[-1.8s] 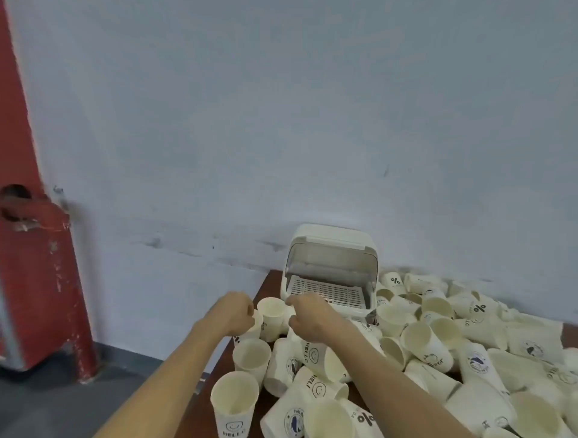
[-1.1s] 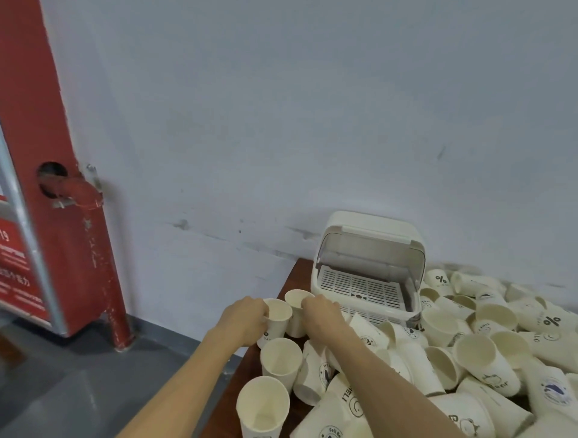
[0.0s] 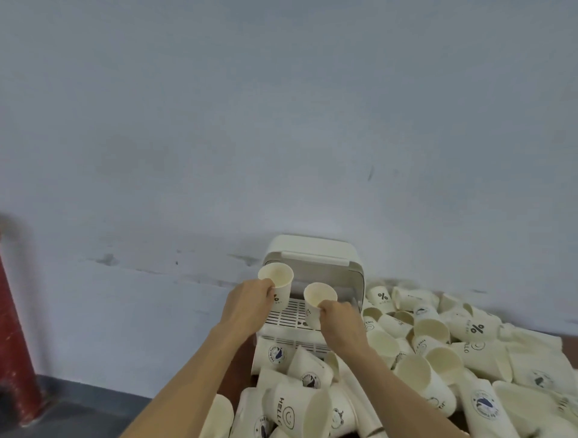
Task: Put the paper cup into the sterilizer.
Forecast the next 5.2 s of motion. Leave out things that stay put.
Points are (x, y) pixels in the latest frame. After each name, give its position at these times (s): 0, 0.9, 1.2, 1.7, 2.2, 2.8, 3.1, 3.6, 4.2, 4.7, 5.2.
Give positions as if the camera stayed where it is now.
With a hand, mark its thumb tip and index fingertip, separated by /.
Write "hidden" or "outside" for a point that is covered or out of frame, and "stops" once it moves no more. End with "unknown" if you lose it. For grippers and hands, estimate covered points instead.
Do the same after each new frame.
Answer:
white paper cup with percent logo: (277, 285) (277, 314) stops
white paper cup: (319, 303) (310, 318) stops
white HELLO paper cup: (444, 363) (444, 363) (444, 363) (444, 363) (444, 363) (443, 365) (450, 359) (458, 334) (395, 300) (310, 279) (279, 290)
white HELLO paper cup: (483, 359) (483, 359) (483, 359) (483, 359) (483, 357) (483, 355) (478, 353) (483, 340) (424, 306) (343, 288) (315, 299)
left hand: (269, 283)/(268, 293) (268, 317)/(269, 317) (274, 323)/(278, 304) (342, 325)/(347, 303) (440, 354)/(443, 327) (431, 351)/(423, 355) (431, 345)/(431, 352) (441, 323)/(440, 333) (385, 285)/(388, 287) (298, 267)/(296, 274) (273, 283)/(275, 285)
right hand: (329, 312)/(322, 313) (319, 332)/(317, 334) (321, 333)/(323, 318) (383, 325)/(377, 317) (506, 365)/(501, 361) (516, 379)/(512, 373) (509, 376)/(501, 367) (517, 349)/(502, 345) (461, 303)/(447, 303) (365, 282)/(359, 283) (330, 296)/(325, 300)

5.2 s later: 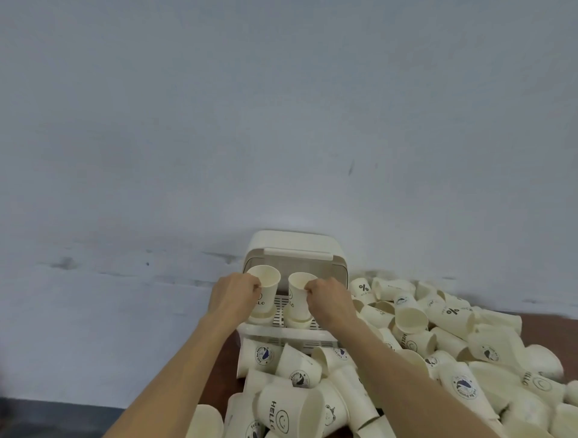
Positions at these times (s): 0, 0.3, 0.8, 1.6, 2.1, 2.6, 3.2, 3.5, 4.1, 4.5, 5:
white HELLO paper cup: (264, 289) (262, 302) (261, 309) stops
white HELLO paper cup: (301, 295) (296, 305) (294, 312) stops
white printed paper cup: (413, 366) (413, 366) (413, 366) (413, 366) (413, 366) (413, 366) (435, 376) (430, 347) (452, 331) (413, 311) (319, 288)
white printed paper cup: (496, 348) (496, 348) (496, 348) (496, 348) (496, 348) (496, 348) (491, 341) (487, 342) (479, 336) (460, 316) (361, 299)
left hand: (257, 282)/(260, 283) (253, 294)/(258, 296) (255, 309)/(260, 309) (289, 301)/(293, 282) (351, 305)/(355, 289) (394, 345)/(394, 332) (459, 387)/(436, 396) (448, 359)/(444, 363) (468, 338)/(461, 340) (426, 311)/(420, 317) (322, 285)/(321, 291)
right hand: (317, 292)/(311, 296) (314, 304)/(307, 309) (309, 318)/(304, 320) (333, 313)/(325, 311) (416, 311)/(409, 309) (473, 346)/(462, 342) (519, 377)/(509, 371) (530, 373)/(524, 366) (510, 350)/(506, 349) (490, 330)/(482, 327) (380, 300)/(380, 309)

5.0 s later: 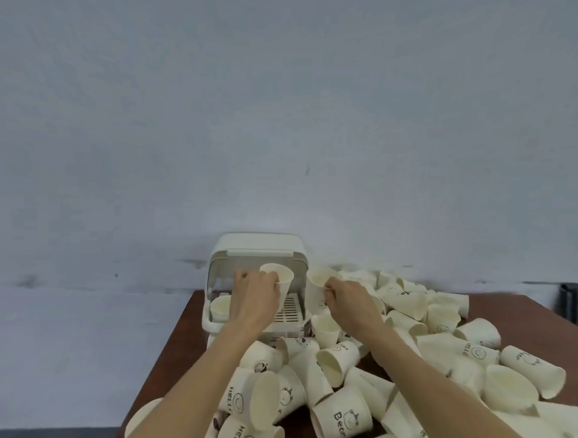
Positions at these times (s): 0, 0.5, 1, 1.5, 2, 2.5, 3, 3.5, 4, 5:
white printed paper cup: (278, 282) (231, 287) (228, 295) (228, 307) (221, 305) stops
white printed paper cup: (319, 289) (269, 285) (265, 296) (261, 307) stops
white paper cup with blue logo: (465, 407) (465, 407) (465, 407) (465, 407) (465, 407) (465, 407) (465, 407) (487, 420) (495, 399) (421, 330)
white paper cup with percent logo: outside outside outside outside outside outside outside outside outside (476, 350)
left hand: (275, 278)/(276, 283) (223, 282)/(224, 288) (218, 291)/(222, 294) (215, 311)/(224, 308) (242, 308)/(247, 295) (354, 334)/(357, 317) (451, 384)/(455, 364) (488, 406)/(463, 406) (474, 390)/(475, 397) (426, 325)/(423, 327)
right hand: (329, 287)/(330, 295) (282, 294)/(281, 302) (277, 306)/(271, 301) (271, 321)/(268, 308) (285, 318)/(283, 301) (374, 330)/(367, 309) (475, 376)/(463, 346) (538, 437)/(530, 431) outside (493, 377)/(490, 380)

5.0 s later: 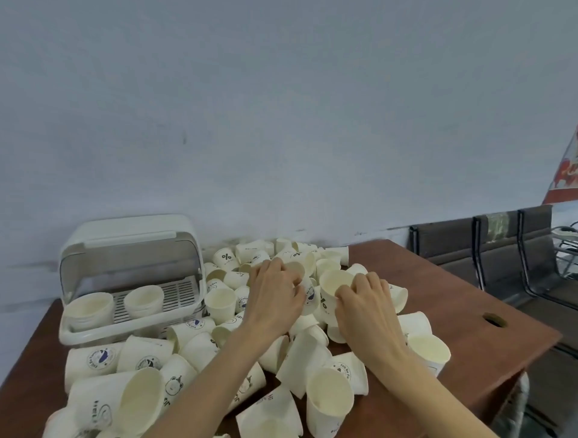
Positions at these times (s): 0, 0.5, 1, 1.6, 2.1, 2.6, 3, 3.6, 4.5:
white paper cup with blue logo: (300, 284) (206, 266) (102, 269) (84, 294) (92, 307) stops
white paper cup with percent logo: (334, 291) (234, 272) (142, 266) (136, 285) (137, 295) (143, 296) stops
white paper cup: (221, 304) (221, 304) (221, 304) (221, 304) (221, 304) (221, 304) (221, 304) (223, 303) (218, 291)
white paper cup with blue logo: (262, 268) (262, 268) (262, 268) (262, 268) (262, 268) (262, 268) (262, 268) (262, 265) (263, 256)
left hand: (301, 279)/(300, 281) (200, 262)/(202, 271) (79, 268)/(88, 281) (65, 294)/(72, 300) (82, 322)/(87, 311) (116, 313)/(114, 288) (204, 294)/(208, 275) (208, 306)/(215, 313) (208, 282)/(211, 292)
right hand: (353, 309)/(350, 312) (263, 295)/(254, 292) (164, 265)/(162, 266) (157, 282)/(152, 283) (154, 310)/(150, 302) (180, 298)/(172, 279) (258, 285)/(255, 270) (259, 284)/(256, 282) (257, 271)/(250, 273)

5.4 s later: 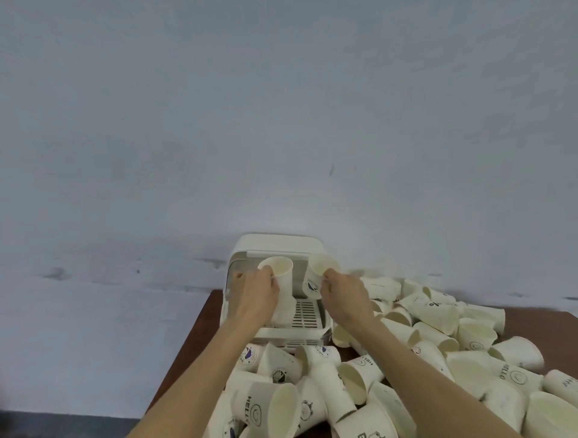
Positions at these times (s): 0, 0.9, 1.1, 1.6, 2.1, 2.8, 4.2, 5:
white paper cup: (278, 276) (244, 297) (244, 303) stops
white paper cup with blue logo: (318, 275) (281, 306) stops
white paper cup: hidden hidden hidden hidden hidden hidden (419, 296) (284, 277)
white HELLO smiley paper cup: (476, 334) (476, 334) (476, 334) (476, 334) (476, 334) (478, 334) (454, 312) (322, 288)
left hand: (271, 273)/(270, 282) (237, 294)/(241, 298) (234, 306)/(239, 307) (253, 318)/(253, 293) (338, 321)/(340, 297) (431, 341)/(438, 322) (405, 296)/(409, 297) (280, 274)/(276, 277)
right hand: (329, 278)/(328, 283) (294, 321)/(288, 316) (290, 326)/(285, 315) (298, 326)/(295, 306) (398, 325)/(390, 306) (511, 354)/(504, 340) (483, 325)/(475, 323) (332, 290)/(335, 293)

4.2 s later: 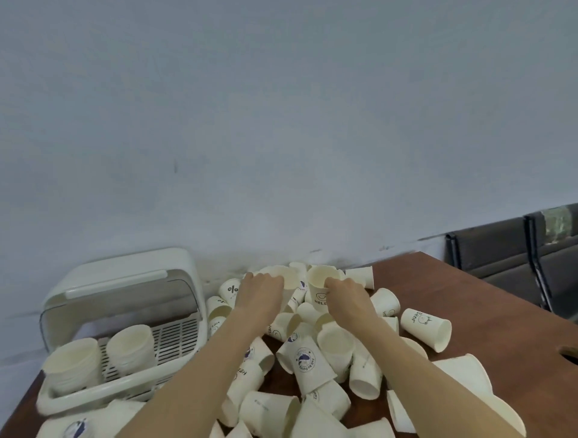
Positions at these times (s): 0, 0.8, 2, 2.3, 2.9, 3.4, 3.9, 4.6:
white paper cup: (284, 283) (104, 315) (47, 343) (59, 347) (68, 357) (68, 359) (62, 361) (62, 361)
white HELLO smiley paper cup: (321, 286) (170, 310) (124, 344) (124, 344) (121, 345) (118, 347) (112, 351) (112, 351)
left hand: (268, 287)/(274, 286) (94, 314)/(96, 318) (23, 347)/(40, 343) (42, 363)/(56, 353) (49, 389)/(71, 358) (59, 389)/(74, 349) (83, 373)/(82, 352) (108, 424)/(134, 413)
right hand: (340, 293)/(334, 293) (175, 310)/(182, 312) (133, 362)/(132, 346) (129, 379)/(133, 346) (120, 385)/(135, 334) (117, 390)/(136, 336) (158, 359)/(154, 333) (212, 380)/(206, 374)

